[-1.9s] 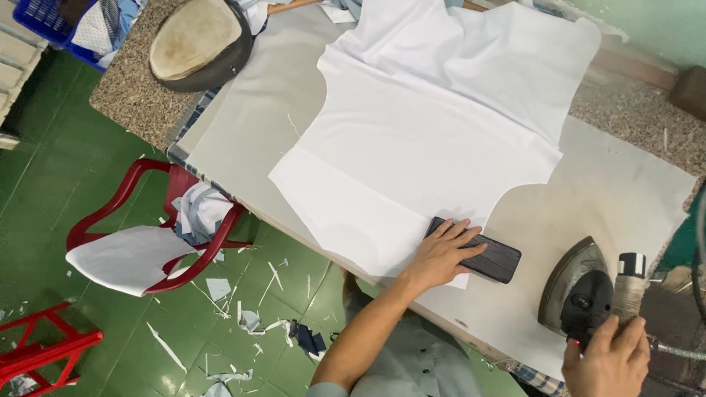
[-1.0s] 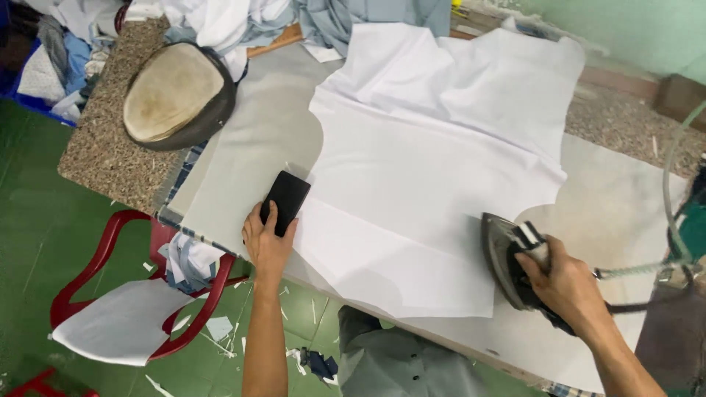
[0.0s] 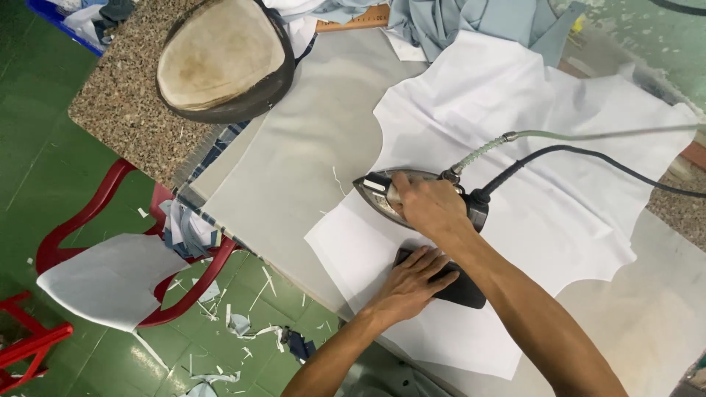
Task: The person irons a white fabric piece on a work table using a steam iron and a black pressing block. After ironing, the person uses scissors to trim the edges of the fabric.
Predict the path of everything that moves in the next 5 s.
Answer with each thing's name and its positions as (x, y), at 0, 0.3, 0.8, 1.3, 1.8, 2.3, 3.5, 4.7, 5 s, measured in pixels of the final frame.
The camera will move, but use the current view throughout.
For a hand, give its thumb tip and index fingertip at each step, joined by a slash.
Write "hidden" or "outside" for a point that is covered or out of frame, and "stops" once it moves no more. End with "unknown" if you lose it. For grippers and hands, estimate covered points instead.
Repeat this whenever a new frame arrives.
steam iron: (417, 201) (400, 179) (508, 202) (498, 282) (589, 361) outside (406, 289) outside outside
black pressing block: (441, 278) (439, 278) (357, 168) (385, 222) (462, 270) (529, 308) (333, 199) (662, 323) (662, 323)
left hand: (432, 295)/(456, 275) (437, 298)/(460, 276) (363, 192)/(365, 159) (379, 245)/(408, 214) (456, 296)/(491, 267) (509, 331)/(560, 312) (336, 229)/(334, 194) (594, 374)/(616, 354) (464, 311)/(474, 285)
right hand: (401, 201)/(404, 188) (380, 175)/(386, 164) (488, 206)/(505, 188) (490, 292)/(498, 278) (591, 369)/(604, 348) outside (369, 320)/(378, 291) outside outside

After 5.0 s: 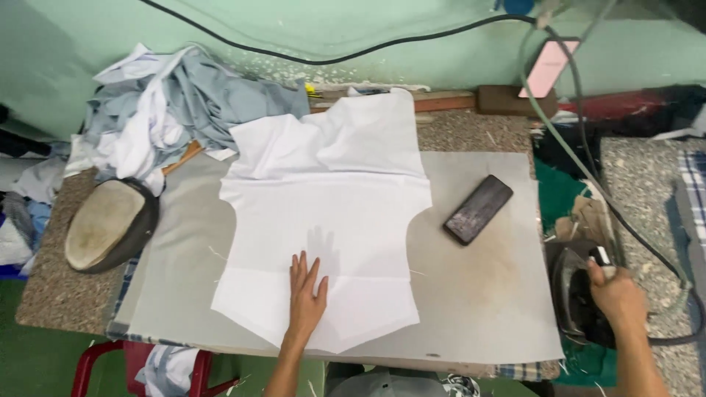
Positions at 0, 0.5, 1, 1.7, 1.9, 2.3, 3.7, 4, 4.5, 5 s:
steam iron: (585, 292) (564, 283) stops
large black scissors: hidden hidden hidden (346, 143) (348, 141) (360, 170) outside (426, 388) (416, 374) (416, 368)
left hand: (326, 280)/(318, 257) (208, 244)/(190, 230) (200, 240)/(188, 228) (199, 238)/(189, 227) (198, 240)/(187, 229) (205, 240)/(189, 229) (391, 344)/(383, 320) (390, 317)/(391, 311) (392, 324)/(395, 318) (392, 324)/(395, 318)
right hand: (590, 261)/(613, 280) (425, 215)/(433, 203) (342, 109)/(343, 114) (338, 151)/(346, 136) (352, 143)/(349, 133) (361, 178)/(364, 167) outside outside outside (412, 393)/(408, 396)

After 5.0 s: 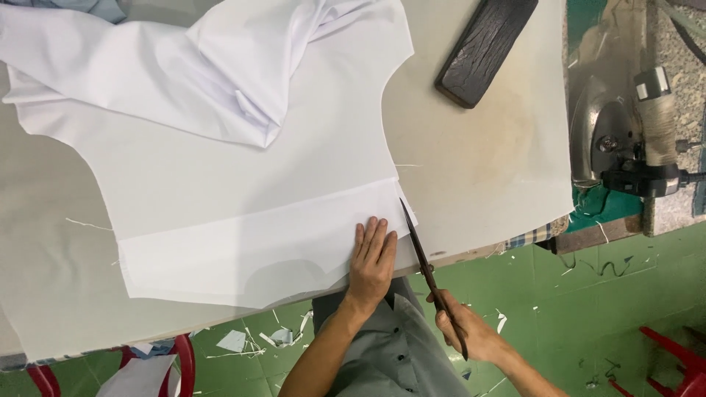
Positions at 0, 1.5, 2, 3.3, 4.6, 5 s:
large black scissors: (429, 278) (409, 222) (406, 221) (458, 264) (263, 299) (185, 386)
left hand: (391, 240)/(395, 234) (389, 244)/(391, 238) (388, 244)/(390, 238) (389, 255)/(391, 251) (217, 289)/(209, 246) (89, 286)/(81, 278)
right hand: (436, 315)/(424, 304) (406, 254)/(400, 259) (400, 250)/(393, 263) (445, 293)/(431, 290) (251, 342)/(257, 322) outside

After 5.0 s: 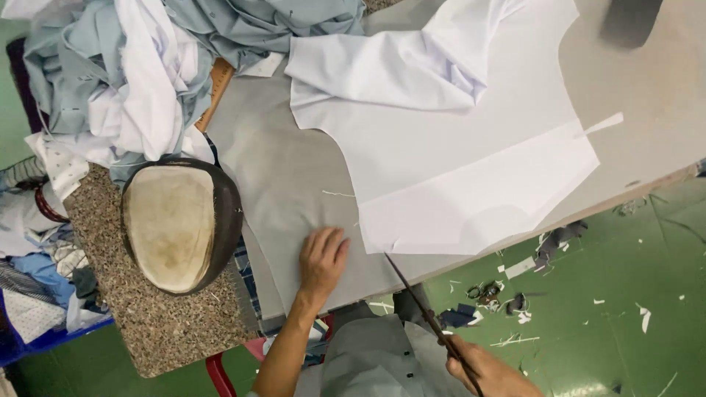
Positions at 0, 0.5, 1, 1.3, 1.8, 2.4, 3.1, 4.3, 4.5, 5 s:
large black scissors: (432, 320) (410, 340) (405, 337) (383, 305) (378, 297) (379, 284) (373, 253) (369, 229) (369, 225) (407, 250)
white fabric scrap: hidden (374, 256) (253, 185) stops
thin white fabric strip: hidden hidden hidden hidden hidden hidden (358, 228) (356, 228) (356, 225) (342, 228)
left hand: (348, 237)/(341, 231) (371, 266)/(365, 250) (303, 245)/(305, 232) (361, 251)/(362, 246) (358, 246)/(360, 247) (357, 246)/(360, 249) (359, 246)/(359, 247) (361, 248)/(359, 251) (361, 249)/(359, 252) (331, 248)/(332, 247)
right hand: (445, 351)/(452, 370) (424, 372)/(412, 386) (413, 370)/(401, 369) (387, 339)/(376, 337) (377, 331)/(378, 337) (381, 316)/(375, 320) (376, 282)/(368, 289) (378, 247)/(373, 275) (380, 240)/(374, 267) (417, 286)/(400, 285)

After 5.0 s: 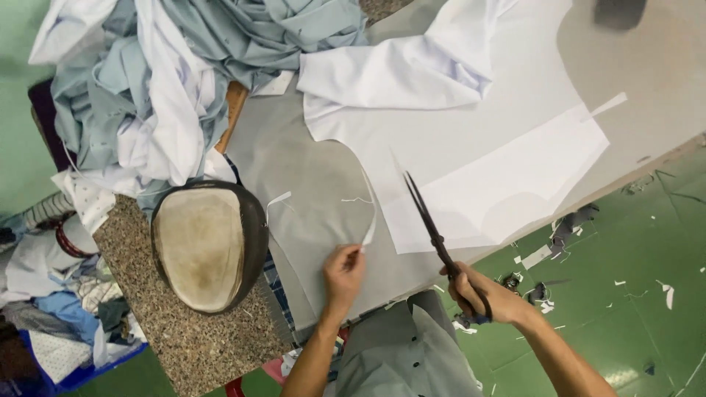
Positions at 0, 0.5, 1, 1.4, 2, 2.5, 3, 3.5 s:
large black scissors: (439, 243) (569, 313) (486, 318) (510, 278) (496, 265) (516, 242) (528, 232) (540, 224)
left hand: (362, 251)/(363, 249) (504, 368)/(506, 357) (468, 262)/(477, 232) (477, 237)/(492, 227) (481, 242)/(495, 232) stops
right hand: (455, 276)/(435, 279) (563, 344)/(535, 342) (506, 354)/(474, 348) (509, 301)/(478, 298) (485, 275)/(469, 287) (506, 253)/(484, 257) (514, 244)/(494, 251) (526, 235)/(500, 245)

